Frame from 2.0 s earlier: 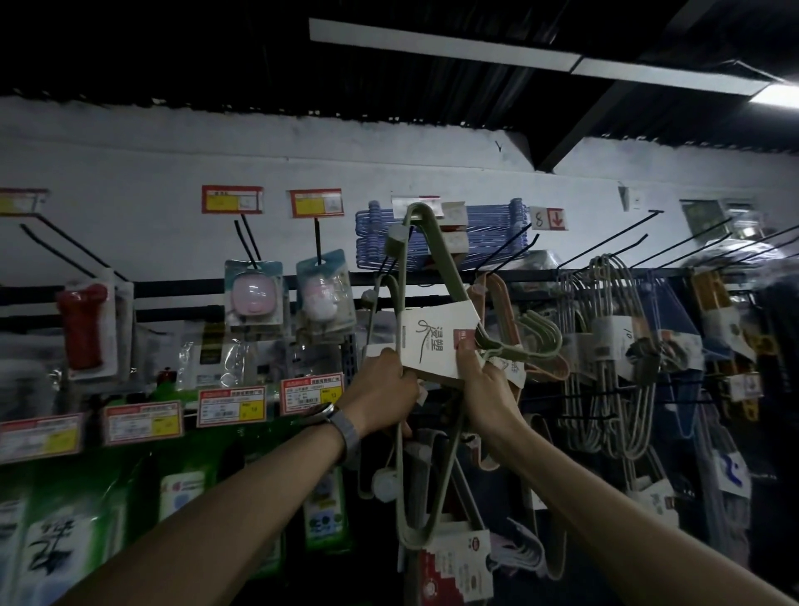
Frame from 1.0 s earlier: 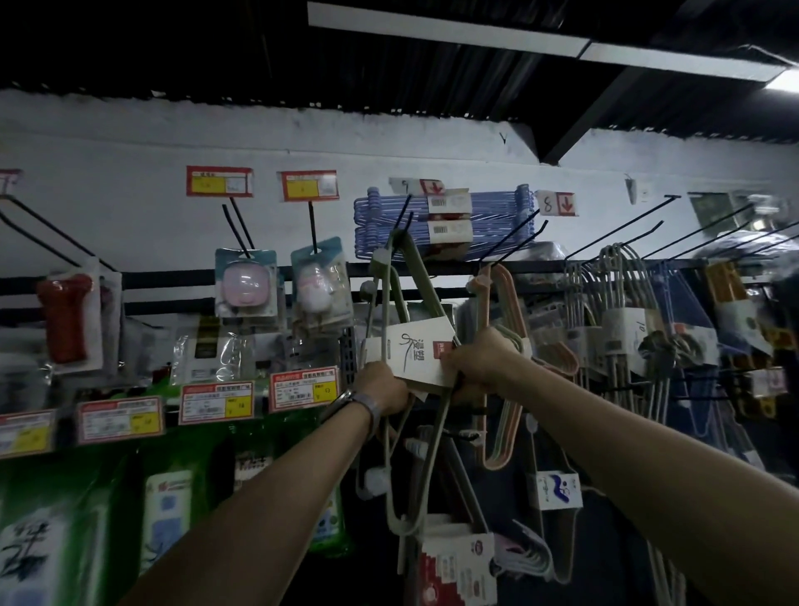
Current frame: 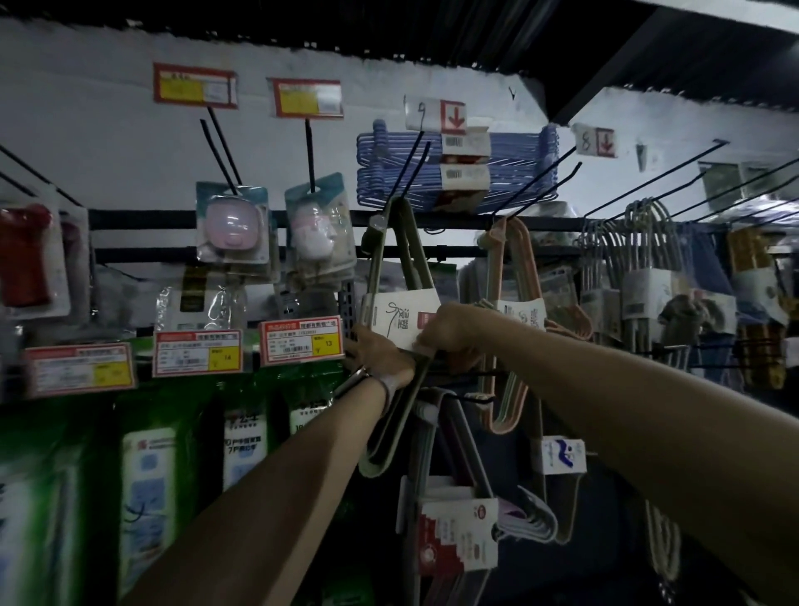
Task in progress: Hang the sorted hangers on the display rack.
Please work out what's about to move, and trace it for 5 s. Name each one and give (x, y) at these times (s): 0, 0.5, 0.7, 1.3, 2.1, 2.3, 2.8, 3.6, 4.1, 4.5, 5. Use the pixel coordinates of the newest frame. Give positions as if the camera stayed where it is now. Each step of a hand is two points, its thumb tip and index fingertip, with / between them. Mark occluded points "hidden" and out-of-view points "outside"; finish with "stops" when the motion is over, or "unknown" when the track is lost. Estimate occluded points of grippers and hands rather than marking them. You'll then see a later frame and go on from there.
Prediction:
green plastic hanger bundle: (403, 324) (291, 243) stops
beige hanger bundle with metal hooks: hidden hidden hidden hidden hidden hidden hidden hidden outside outside (479, 332)
left hand: (409, 351)/(356, 330) (491, 441)/(472, 458) outside unknown
right hand: (424, 333)/(437, 343) (537, 414)/(571, 447) outside unknown

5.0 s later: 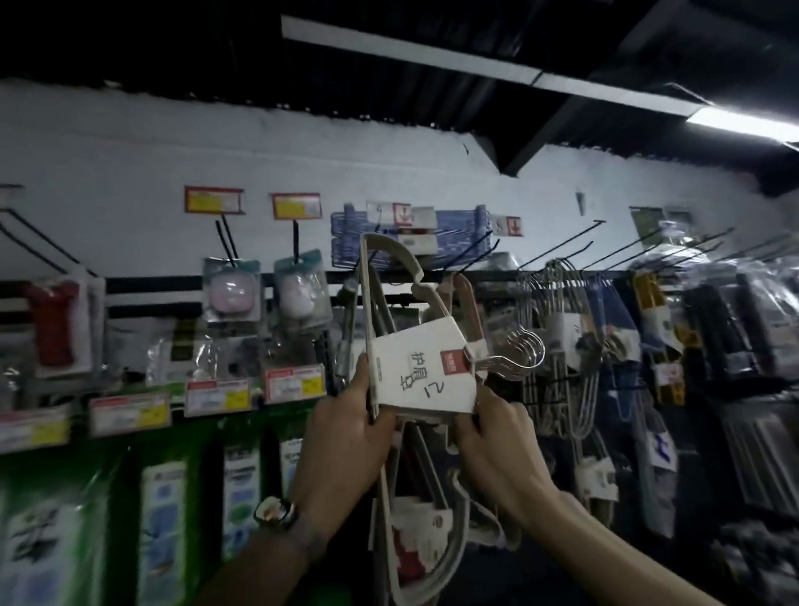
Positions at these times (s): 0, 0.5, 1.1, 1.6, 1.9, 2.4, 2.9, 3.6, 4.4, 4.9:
beige hanger bundle with metal hooks: (422, 371) (417, 341) (422, 343) (402, 344) (396, 350) (396, 356) (392, 362) (389, 368) (378, 371) (378, 371)
left hand: (396, 396)/(384, 339) (381, 364)/(388, 334) (382, 364)/(384, 309) (364, 373)/(352, 330) (364, 383)/(340, 326) (366, 444)/(345, 384) (361, 458)/(334, 398) (350, 459)/(340, 419) outside outside
right hand: (460, 401)/(454, 408) (447, 365)/(442, 377) (447, 362)/(443, 377) (431, 377)/(426, 380) (400, 412)/(425, 351) (395, 463)/(414, 406) (397, 449)/(411, 405) (390, 463)/(405, 410) outside outside

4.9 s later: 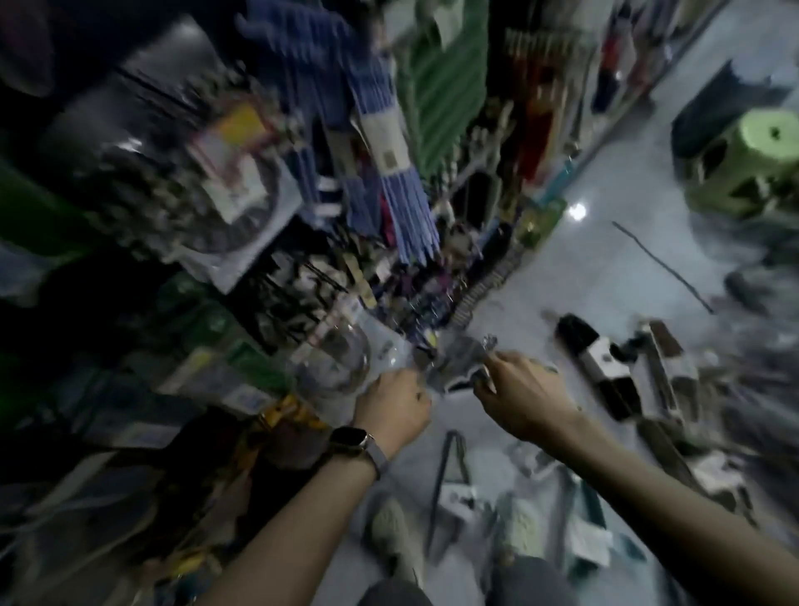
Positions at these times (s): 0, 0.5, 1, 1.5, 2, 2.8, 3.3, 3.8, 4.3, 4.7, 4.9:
green hanger bundle with metal hooks: (454, 499) (454, 499) (454, 499) (456, 496) (481, 462) (501, 118) hidden hidden hidden hidden hidden
left hand: (418, 393)/(412, 406) (457, 496)/(454, 497) (440, 510)/(433, 494) (439, 508)/(437, 496) (456, 475)/(454, 466) (445, 199)/(423, 152) unknown
right hand: (471, 372)/(478, 363) (487, 512)/(491, 514) (459, 531)/(463, 535) (459, 528)/(460, 532) (485, 503)/(483, 510) (526, 228)/(523, 252) unknown

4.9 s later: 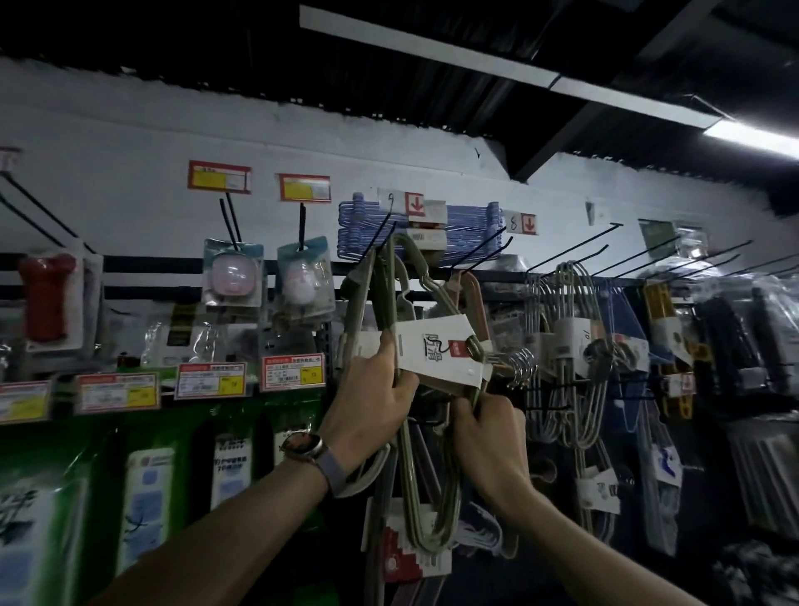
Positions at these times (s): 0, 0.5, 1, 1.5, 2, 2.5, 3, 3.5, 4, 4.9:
green hanger bundle with metal hooks: (438, 356) (442, 323) (421, 332) (399, 346) (393, 350) (401, 348) stops
left hand: (409, 362)/(399, 316) (415, 320)/(418, 298) (394, 336)/(393, 305) (369, 356)/(361, 330) (353, 362)/(348, 327) (433, 488)/(420, 461) outside unknown
right hand: (466, 399)/(465, 436) (461, 362)/(458, 392) (443, 371)/(444, 400) (380, 426)/(410, 380) (337, 474)/(364, 421) (473, 563)/(462, 529) outside unknown

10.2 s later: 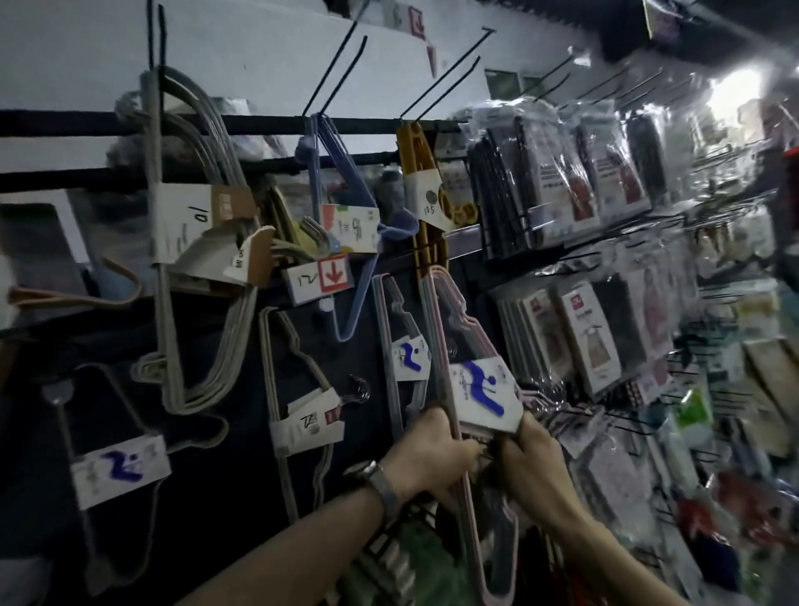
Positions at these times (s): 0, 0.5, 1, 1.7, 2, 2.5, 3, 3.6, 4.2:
pink hanger bundle with blue logo: (482, 400) (495, 356) (505, 367) (509, 363) (479, 353) (427, 360) (422, 362) (399, 403) hidden
left hand: (474, 441)/(475, 443) (493, 402)/(493, 380) (497, 412)/(482, 381) (494, 403)/(482, 373) (476, 390)/(460, 366) (419, 393)/(400, 381) (428, 413)/(414, 415) outside outside
right hand: (504, 444)/(488, 419) (521, 394)/(510, 376) (530, 397)/(534, 363) (526, 386)/(527, 377) (498, 382)/(495, 366) (421, 391)/(443, 359) (422, 408)/(427, 385) outside outside

